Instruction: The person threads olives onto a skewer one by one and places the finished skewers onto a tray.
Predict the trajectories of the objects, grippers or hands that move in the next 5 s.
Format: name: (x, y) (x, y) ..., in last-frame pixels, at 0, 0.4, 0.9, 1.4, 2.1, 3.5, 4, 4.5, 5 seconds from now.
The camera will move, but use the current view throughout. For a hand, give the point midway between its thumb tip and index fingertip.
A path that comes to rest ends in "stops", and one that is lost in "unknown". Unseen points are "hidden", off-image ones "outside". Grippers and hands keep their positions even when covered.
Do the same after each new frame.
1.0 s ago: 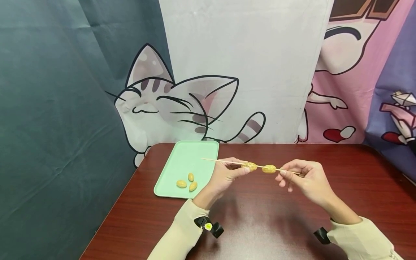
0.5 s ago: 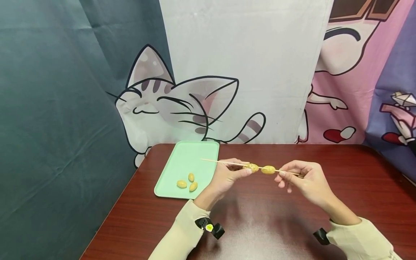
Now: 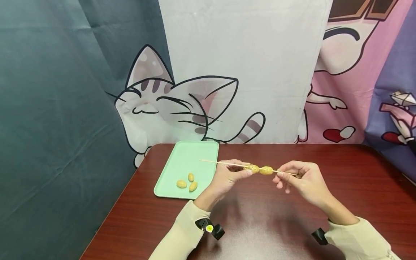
wooden skewer: (250, 167) (248, 167) (247, 166) (247, 165) (254, 164) (258, 166) (261, 166) (264, 169) (266, 169)
yellow-green olive: (266, 170) (265, 170) (263, 168) (266, 167) (273, 166) (276, 169) (280, 169) (283, 172) (285, 172)
speckled yellow-green olive: (253, 169) (252, 169) (251, 167) (253, 167) (259, 166) (261, 168) (265, 168) (269, 172) (271, 172)
yellow-green olive: (193, 186) (193, 186) (193, 186) (193, 186) (193, 186) (193, 187) (200, 178) (210, 171) (213, 167)
left hand: (251, 169) (250, 169) (249, 167) (246, 173) (212, 169) (192, 189) (200, 179) (209, 173) (211, 169)
right hand: (278, 175) (276, 175) (276, 173) (278, 171) (285, 169) (288, 172) (292, 173) (295, 176) (297, 176)

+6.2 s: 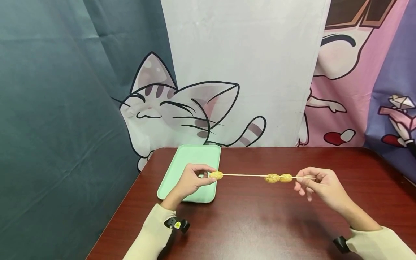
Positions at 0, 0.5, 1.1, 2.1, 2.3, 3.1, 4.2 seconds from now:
wooden skewer: (268, 176) (267, 176) (266, 170) (268, 173) (268, 169) (274, 166) (272, 167)
yellow-green olive: (286, 178) (284, 179) (284, 174) (286, 177) (286, 173) (292, 170) (291, 171)
speckled yellow-green olive: (272, 178) (270, 178) (270, 173) (273, 176) (272, 172) (278, 169) (277, 170)
yellow-green olive: (216, 176) (218, 175) (216, 164) (219, 168) (217, 163) (213, 160) (216, 164)
left hand: (215, 177) (217, 176) (216, 165) (218, 169) (216, 165) (212, 162) (216, 166)
right hand: (299, 181) (296, 182) (295, 178) (298, 181) (299, 177) (305, 174) (304, 175)

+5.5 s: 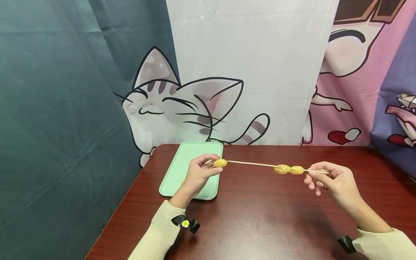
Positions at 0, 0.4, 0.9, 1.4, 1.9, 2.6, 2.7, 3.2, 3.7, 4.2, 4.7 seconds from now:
wooden skewer: (278, 166) (277, 169) (275, 169) (274, 171) (271, 171) (269, 171) (269, 170) (267, 171) stops
yellow-green olive: (297, 170) (296, 172) (294, 173) (293, 175) (290, 174) (288, 174) (287, 175) (287, 175) stops
speckled yellow-green olive: (282, 169) (282, 171) (280, 172) (279, 174) (276, 174) (274, 174) (273, 173) (273, 174) stops
yellow-green olive: (220, 163) (221, 165) (221, 164) (224, 166) (225, 166) (225, 167) (226, 168) (227, 167) (229, 166) stops
left hand: (220, 166) (221, 167) (221, 164) (223, 166) (224, 167) (225, 168) (225, 168) (226, 168) (228, 167) stops
right hand: (311, 174) (310, 176) (308, 177) (306, 179) (302, 179) (300, 178) (300, 178) (299, 179) stops

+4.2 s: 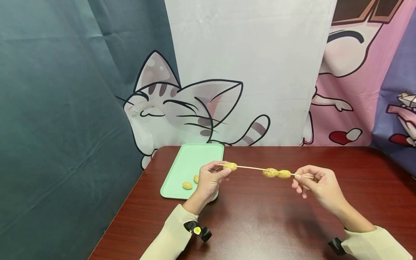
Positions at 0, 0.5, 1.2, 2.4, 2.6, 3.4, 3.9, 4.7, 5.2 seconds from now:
wooden skewer: (265, 170) (264, 170) (262, 170) (258, 169) (257, 169) (258, 169) (257, 169) (255, 169) (254, 170)
yellow-green olive: (284, 174) (283, 175) (282, 175) (278, 173) (276, 173) (278, 173) (277, 173) (275, 173) (273, 173)
speckled yellow-green olive: (270, 173) (269, 173) (268, 173) (263, 172) (262, 172) (263, 172) (263, 172) (261, 172) (259, 172)
yellow-green olive: (231, 167) (232, 168) (233, 168) (234, 167) (235, 167) (239, 168) (241, 168) (243, 168) (244, 169)
left hand: (229, 167) (230, 169) (232, 169) (234, 168) (234, 168) (239, 169) (241, 168) (243, 169) (244, 170)
right hand: (296, 179) (295, 179) (294, 179) (289, 177) (288, 178) (289, 178) (288, 177) (286, 177) (285, 177)

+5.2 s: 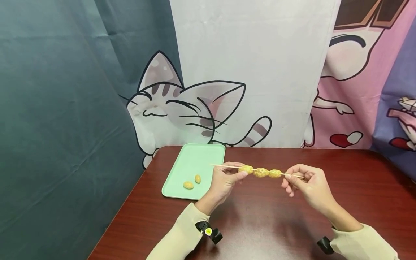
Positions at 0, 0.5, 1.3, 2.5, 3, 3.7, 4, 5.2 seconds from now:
wooden skewer: (255, 170) (254, 167) (255, 168) (261, 167) (262, 168) (261, 171) (266, 169) (273, 165)
yellow-green olive: (275, 173) (273, 173) (274, 173) (280, 171) (281, 172) (281, 174) (286, 173) (293, 170)
speckled yellow-green olive: (261, 173) (259, 171) (260, 170) (266, 170) (267, 171) (267, 173) (271, 171) (278, 168)
yellow-green olive: (246, 170) (245, 167) (245, 167) (251, 168) (251, 169) (252, 171) (257, 170) (263, 166)
yellow-green olive: (198, 179) (198, 179) (198, 179) (198, 179) (197, 180) (207, 170) (215, 165) (220, 157)
left hand: (246, 170) (244, 169) (245, 168) (199, 170) (197, 179) (208, 170) (217, 166) (218, 155)
right hand: (286, 178) (285, 178) (283, 177) (289, 175) (289, 175) (289, 176) (294, 175) (302, 172)

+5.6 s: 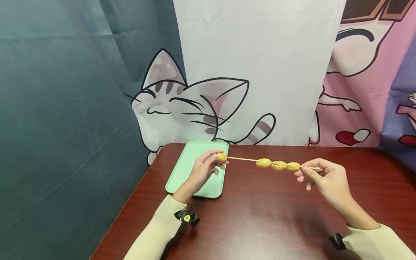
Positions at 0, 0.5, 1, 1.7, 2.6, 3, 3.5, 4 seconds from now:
left hand: (221, 154) (223, 161) (223, 162) (222, 166) (221, 162) (219, 160) (220, 160) (222, 164)

